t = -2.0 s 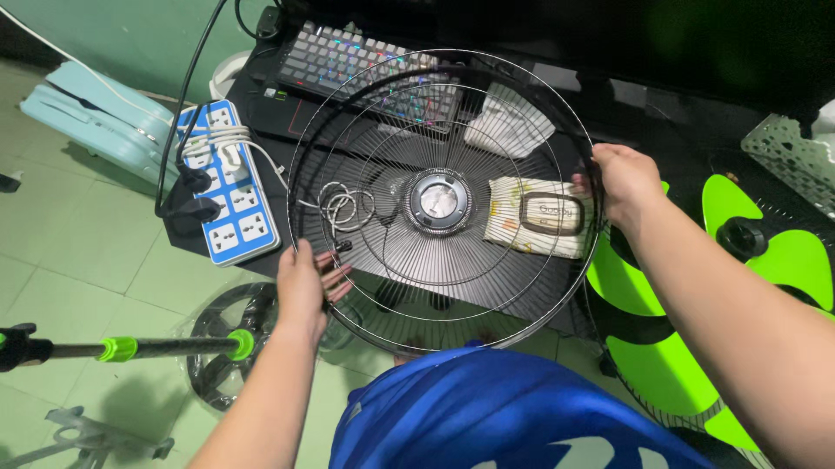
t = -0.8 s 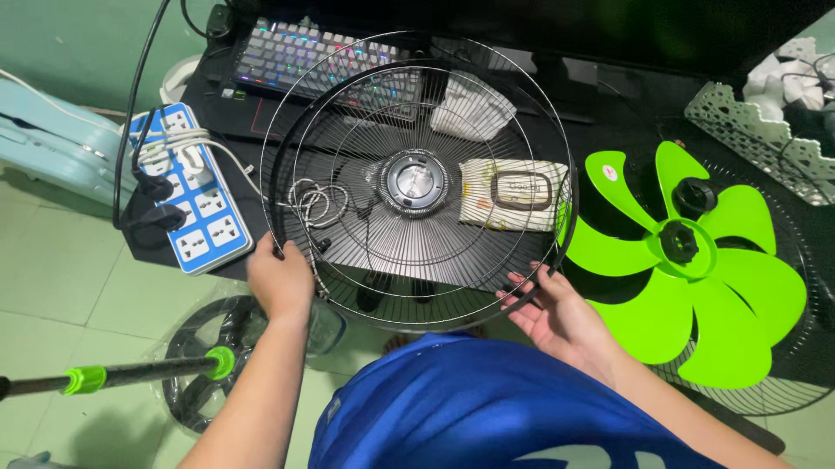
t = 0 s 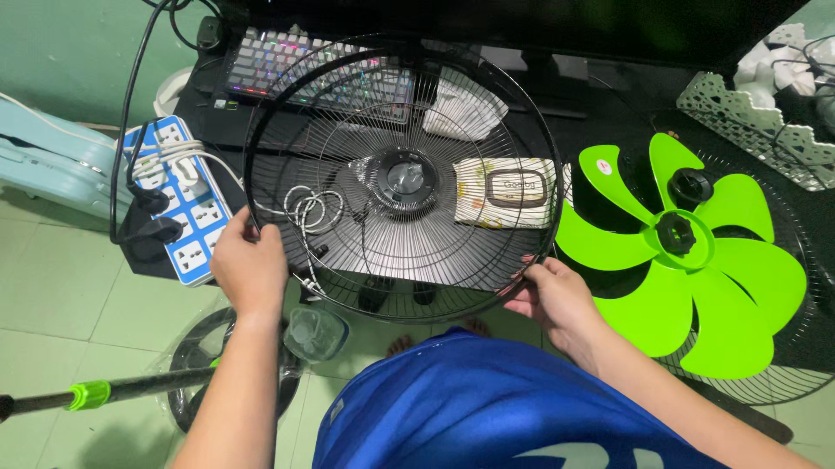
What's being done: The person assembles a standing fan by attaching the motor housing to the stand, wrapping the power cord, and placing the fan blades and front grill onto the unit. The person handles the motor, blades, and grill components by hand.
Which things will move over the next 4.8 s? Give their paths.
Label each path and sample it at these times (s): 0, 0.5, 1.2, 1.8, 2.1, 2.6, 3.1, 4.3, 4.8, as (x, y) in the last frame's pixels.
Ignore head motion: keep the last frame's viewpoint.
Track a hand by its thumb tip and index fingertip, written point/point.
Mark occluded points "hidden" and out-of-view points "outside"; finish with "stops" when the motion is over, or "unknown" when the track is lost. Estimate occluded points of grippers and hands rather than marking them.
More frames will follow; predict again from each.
wire front fan grill with round hub: (404, 179) (400, 176) (406, 174) (390, 155) (397, 177) (407, 177) (404, 179) (426, 190) (426, 190)
thin black plastic rim ring: (404, 182) (401, 194) (419, 201) (571, 190) (583, 210) (571, 218) stops
bright green fan blade: (678, 242) (678, 242) (678, 242) (678, 242) (678, 242) (678, 242) (678, 242) (746, 234) (717, 236)
left hand: (268, 230)/(252, 211) (267, 232)/(250, 213) (278, 218)/(250, 195) (237, 233)/(214, 209) (263, 240)/(237, 218) (294, 237)/(274, 225) (300, 246)/(291, 241) (640, 318)/(644, 280) (659, 317)/(663, 256)
right hand: (528, 268)/(520, 265) (525, 267)/(520, 263) (533, 266)/(530, 262) (695, 214)/(691, 216) (734, 220)/(734, 219) (761, 249)/(758, 245) (761, 283)/(768, 281) (758, 283)/(765, 298) (728, 295)/(738, 293)

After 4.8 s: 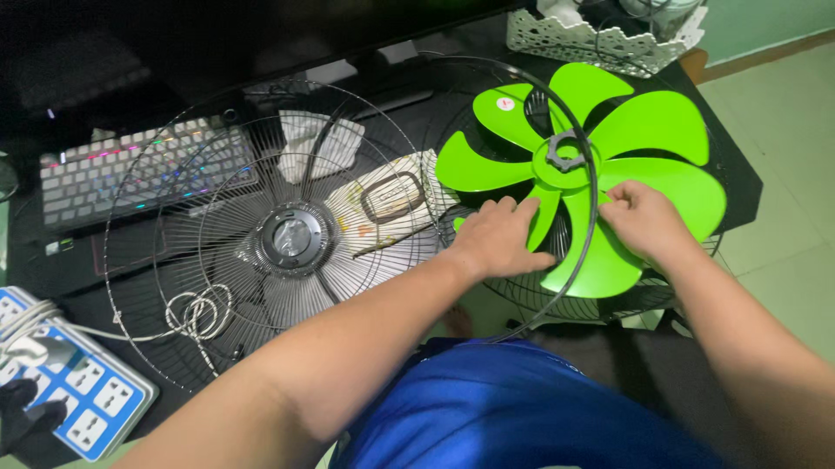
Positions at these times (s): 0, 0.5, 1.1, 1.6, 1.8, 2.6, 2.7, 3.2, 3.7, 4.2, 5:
wire front fan grill with round hub: (291, 238) (291, 238) (291, 238) (291, 238) (291, 238) (291, 238) (273, 247) (249, 240) (265, 227) (250, 231) (283, 249)
thin black plastic rim ring: (451, 199) (449, 195) (453, 192) (473, 169) (499, 161) (473, 159) (475, 158) (491, 151) (462, 174) (443, 182) (443, 179)
bright green fan blade: (569, 164) (565, 169) (575, 176) (566, 188) stops
left hand: (548, 265)/(532, 205) (530, 245)/(525, 231) (585, 262)/(560, 219) (637, 206)/(628, 220) (658, 209)/(650, 210) (135, 366)/(78, 388) (146, 379)/(135, 387) (137, 391)/(151, 383) (154, 370)/(164, 363) (135, 359)/(130, 363) (441, 232)/(428, 181)
right hand: (605, 208)/(613, 202) (592, 212)/(588, 217) (579, 201)/(586, 216) (613, 183)/(606, 202) (670, 112)/(615, 140) (609, 118)/(597, 116) (610, 116)/(598, 115) (638, 129)/(627, 128) (592, 147)/(584, 146) (563, 150)/(560, 142) (575, 147)/(585, 134)

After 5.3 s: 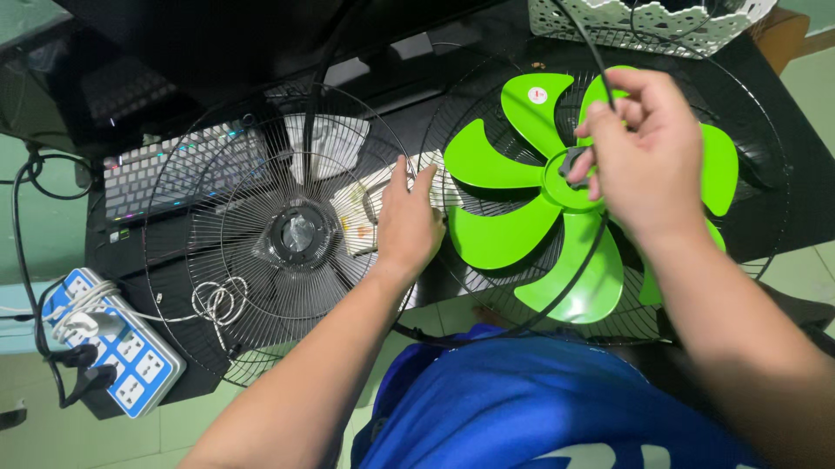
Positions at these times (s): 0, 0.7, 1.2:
thin black plastic rim ring: (459, 150) (457, 140) (512, 120)
left hand: (432, 219)/(429, 167) (579, 21)/(580, 17) (495, 189)/(477, 197)
right hand: (593, 113)/(602, 83) (580, 135)/(600, 69) (688, 94)/(682, 56)

